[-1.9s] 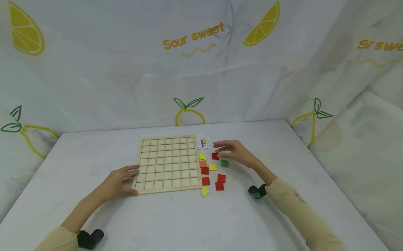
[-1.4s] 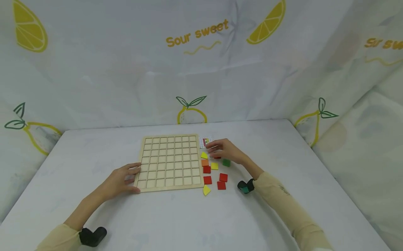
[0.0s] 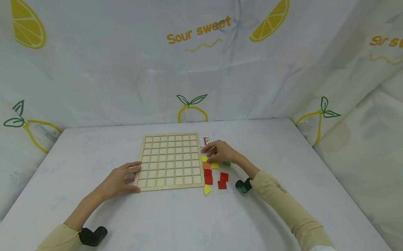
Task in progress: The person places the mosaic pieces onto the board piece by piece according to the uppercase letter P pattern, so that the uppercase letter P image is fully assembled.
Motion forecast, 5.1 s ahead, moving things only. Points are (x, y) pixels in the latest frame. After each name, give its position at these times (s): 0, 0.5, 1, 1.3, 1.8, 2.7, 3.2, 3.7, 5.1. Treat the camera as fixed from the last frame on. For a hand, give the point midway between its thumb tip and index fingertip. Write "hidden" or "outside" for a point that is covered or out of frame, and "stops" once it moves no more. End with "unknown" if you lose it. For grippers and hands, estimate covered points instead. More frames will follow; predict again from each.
yellow quarter-circle mosaic piece: (204, 159) (204, 153) (204, 157) (204, 155) (204, 154) (205, 153) (207, 154) (205, 153) (211, 148)
right hand: (209, 157) (209, 155) (209, 158) (209, 157) (208, 155) (208, 153) (210, 153) (209, 154) (216, 149)

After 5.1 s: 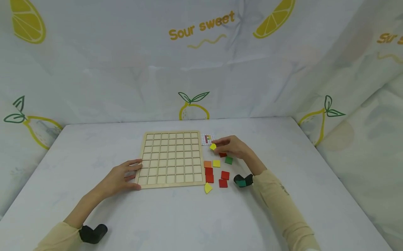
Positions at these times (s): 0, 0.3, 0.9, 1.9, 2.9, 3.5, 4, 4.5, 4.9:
yellow quarter-circle mosaic piece: (213, 146) (212, 145) (205, 143) (189, 139) (180, 141) stops
right hand: (218, 147) (217, 145) (210, 142) (195, 138) (185, 140) (185, 140) (184, 141) (189, 137) (202, 136)

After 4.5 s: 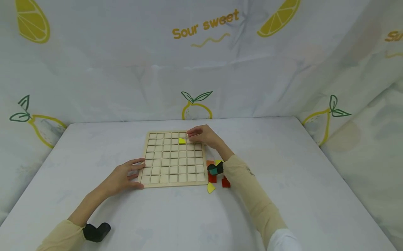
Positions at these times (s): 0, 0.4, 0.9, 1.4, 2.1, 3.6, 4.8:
right hand: (192, 137) (205, 136) (223, 138) (226, 151) (213, 161) (219, 160) (218, 163)

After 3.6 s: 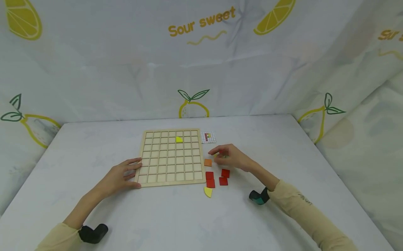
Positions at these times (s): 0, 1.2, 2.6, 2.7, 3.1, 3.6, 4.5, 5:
orange square mosaic piece: (208, 162) (208, 163) (208, 162) (210, 161) (211, 158) (208, 150) (198, 142) (188, 140)
right hand: (216, 159) (215, 161) (216, 164) (217, 163) (218, 158) (216, 151) (205, 142) (196, 140)

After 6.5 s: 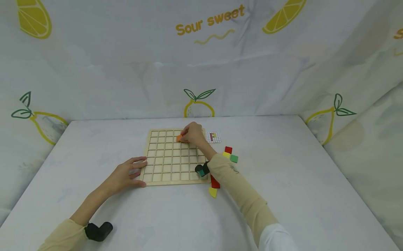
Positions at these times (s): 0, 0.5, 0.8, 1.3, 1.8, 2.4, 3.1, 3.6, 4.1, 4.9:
red square mosaic piece: (228, 150) (228, 150) (228, 150) (228, 150) (228, 150) (228, 150) (226, 149) (225, 147) (230, 144) (223, 138)
right hand: (184, 138) (183, 137) (183, 137) (197, 131) (230, 133) (236, 144) (234, 146) (232, 147) (237, 144) (231, 138)

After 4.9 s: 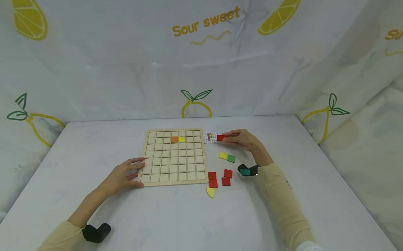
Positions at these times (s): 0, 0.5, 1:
red square mosaic piece: (220, 138) (207, 136) (196, 136)
right hand: (228, 138) (215, 136) (203, 136)

